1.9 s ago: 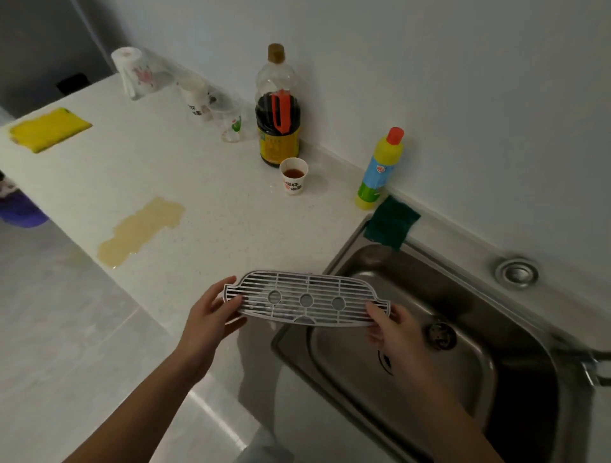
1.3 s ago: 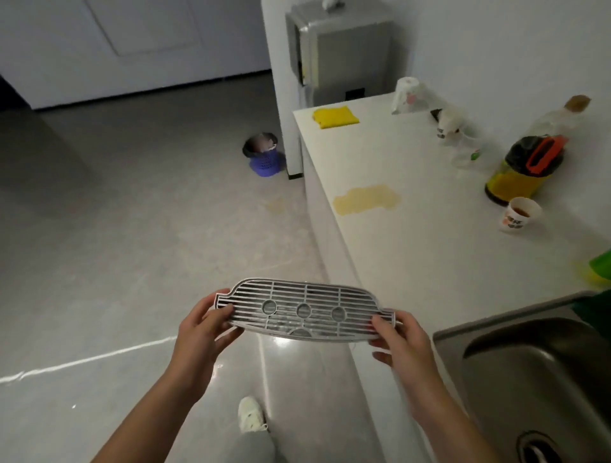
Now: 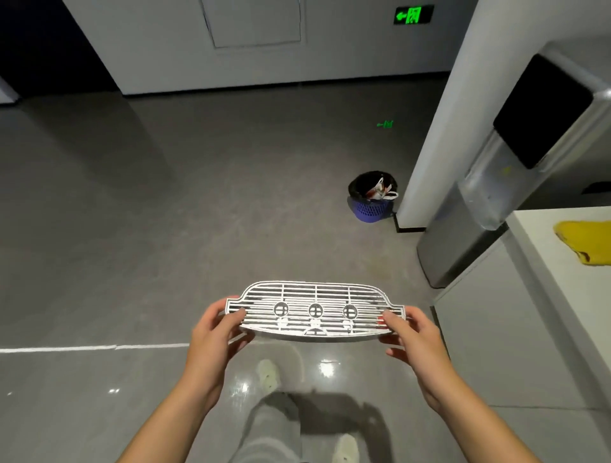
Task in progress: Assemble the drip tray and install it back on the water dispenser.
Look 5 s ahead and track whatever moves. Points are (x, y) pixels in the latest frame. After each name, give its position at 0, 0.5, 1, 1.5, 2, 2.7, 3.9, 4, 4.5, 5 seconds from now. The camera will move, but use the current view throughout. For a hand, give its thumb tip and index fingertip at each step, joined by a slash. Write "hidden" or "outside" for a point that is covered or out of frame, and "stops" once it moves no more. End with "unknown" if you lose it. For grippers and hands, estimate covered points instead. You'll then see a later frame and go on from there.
silver drip tray with slotted grille: (316, 310) (350, 181) (416, 140) (455, 149) (473, 176) (476, 191) (480, 194) (479, 194) (489, 167) (489, 167)
left hand: (245, 312)/(246, 303) (305, 166)/(308, 163) (381, 119)/(385, 119) (432, 128)/(432, 135) (461, 152)/(464, 155) (459, 173)/(464, 170) (464, 172)/(458, 178) (464, 171)/(459, 178) (471, 154)/(469, 155) (542, 170)/(553, 167)
right hand: (386, 314)/(385, 312) (397, 202)/(398, 205) (453, 168)/(452, 169) (476, 175)/(478, 176) (486, 207)/(484, 210) (490, 217)/(489, 222) (496, 218)/(493, 224) (495, 218)/(493, 224) (490, 191)/(492, 199) (589, 213)/(603, 222)

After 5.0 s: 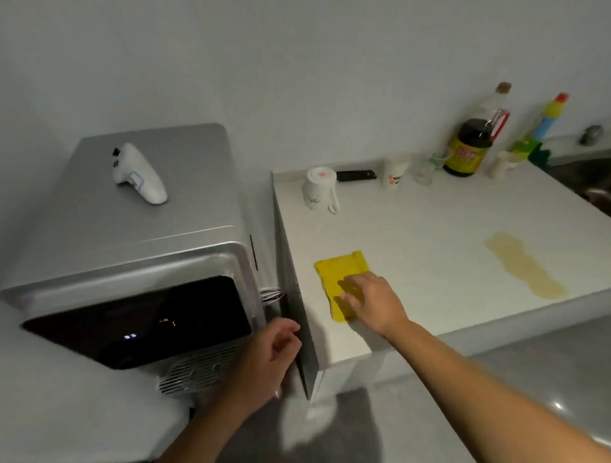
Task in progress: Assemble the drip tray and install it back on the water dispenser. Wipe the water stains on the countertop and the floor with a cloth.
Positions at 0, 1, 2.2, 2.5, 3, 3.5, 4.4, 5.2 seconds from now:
yellow cleaning cloth: (343, 283) (554, 241) (504, 266) (514, 265) (543, 272) (542, 287) (516, 290) (479, 248)
left hand: (298, 344)/(304, 333) (453, 239)/(443, 237) (456, 236)/(445, 228) (456, 236)/(444, 228) (455, 236)/(446, 226) (455, 236)/(445, 226) (451, 236)/(443, 225) (431, 244)/(423, 240)
right hand: (343, 297)/(346, 285) (590, 211)/(583, 225) (527, 254)/(510, 244) (520, 247)/(509, 233) (555, 269)/(537, 244) (558, 263)/(554, 235) (522, 263)/(515, 247) (478, 230)/(473, 213)

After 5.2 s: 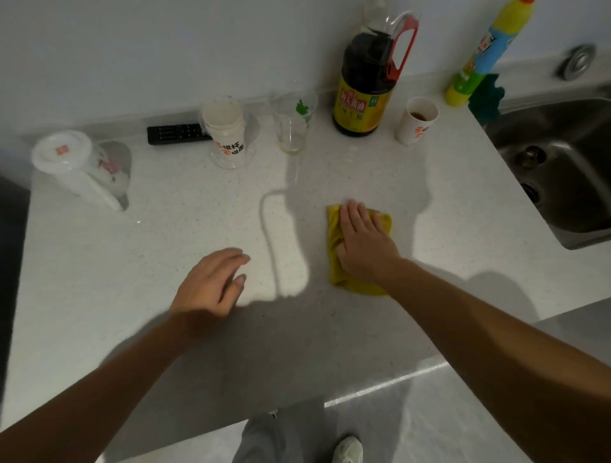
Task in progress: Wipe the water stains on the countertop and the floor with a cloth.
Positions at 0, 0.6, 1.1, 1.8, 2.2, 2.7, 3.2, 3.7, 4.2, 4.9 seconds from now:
yellow cleaning cloth: (359, 248) (389, 309) (315, 311) (309, 237) (398, 304) (280, 254) outside outside outside outside
left hand: (240, 277)/(245, 260) (234, 304)/(238, 273) (236, 301)/(239, 275) (234, 300)/(234, 271) (232, 303)/(230, 276) (210, 293)/(212, 267) outside/(159, 452) outside outside outside
right hand: (340, 239)/(344, 207) (359, 309)/(375, 270) (287, 323)/(295, 283) (282, 240)/(297, 206) (373, 307)/(389, 271) (255, 256)/(263, 224) outside/(271, 451) outside outside outside

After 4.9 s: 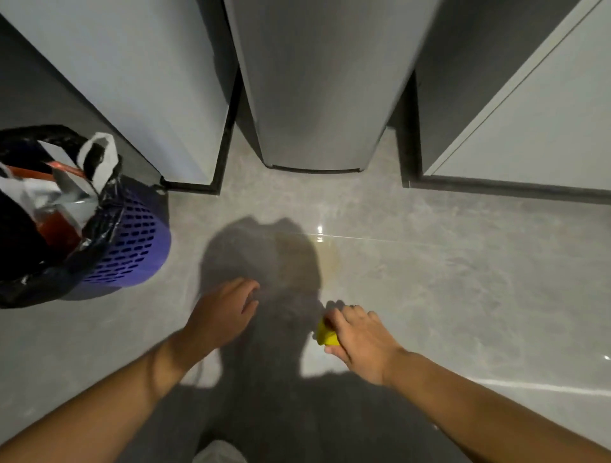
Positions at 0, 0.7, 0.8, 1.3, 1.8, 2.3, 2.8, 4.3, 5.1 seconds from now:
yellow cleaning cloth: (328, 333) (336, 272) (332, 271) (328, 232) (325, 279) (300, 250) (265, 232) (323, 289) (304, 305)
left hand: (255, 300)/(256, 285) (243, 277)/(236, 259) (245, 275)/(238, 259) (245, 275)/(239, 257) (245, 275)/(240, 257) (240, 280)/(236, 258) (229, 289)/(208, 260) (208, 333)/(192, 274) (207, 336)/(192, 275)
right hand: (325, 343)/(327, 314) (337, 257)/(333, 242) (335, 258)/(335, 251) (313, 249)/(308, 221) (320, 306)/(320, 275) (273, 259)/(296, 229) (276, 257)/(243, 228) (289, 310)/(314, 276) (280, 332)/(288, 296)

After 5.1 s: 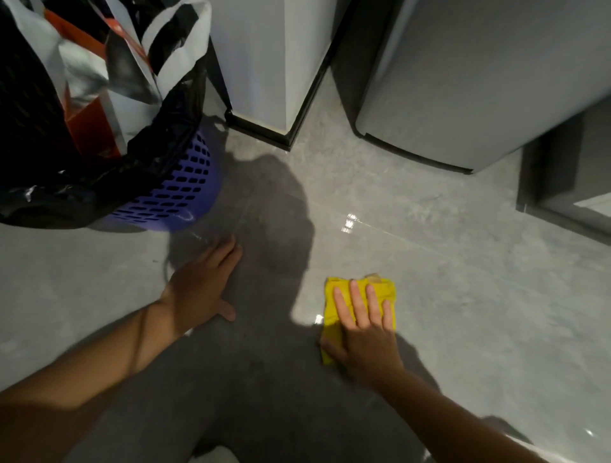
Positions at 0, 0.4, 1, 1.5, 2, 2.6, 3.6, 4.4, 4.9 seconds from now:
yellow cleaning cloth: (359, 317) (316, 331) (396, 214) (385, 325) (373, 223) (404, 335) hidden hidden hidden
right hand: (322, 341)/(340, 299) (268, 336)/(305, 310) (358, 219)/(386, 190) (346, 348)/(362, 302) (336, 229)/(359, 199) (402, 326)/(408, 315) unknown

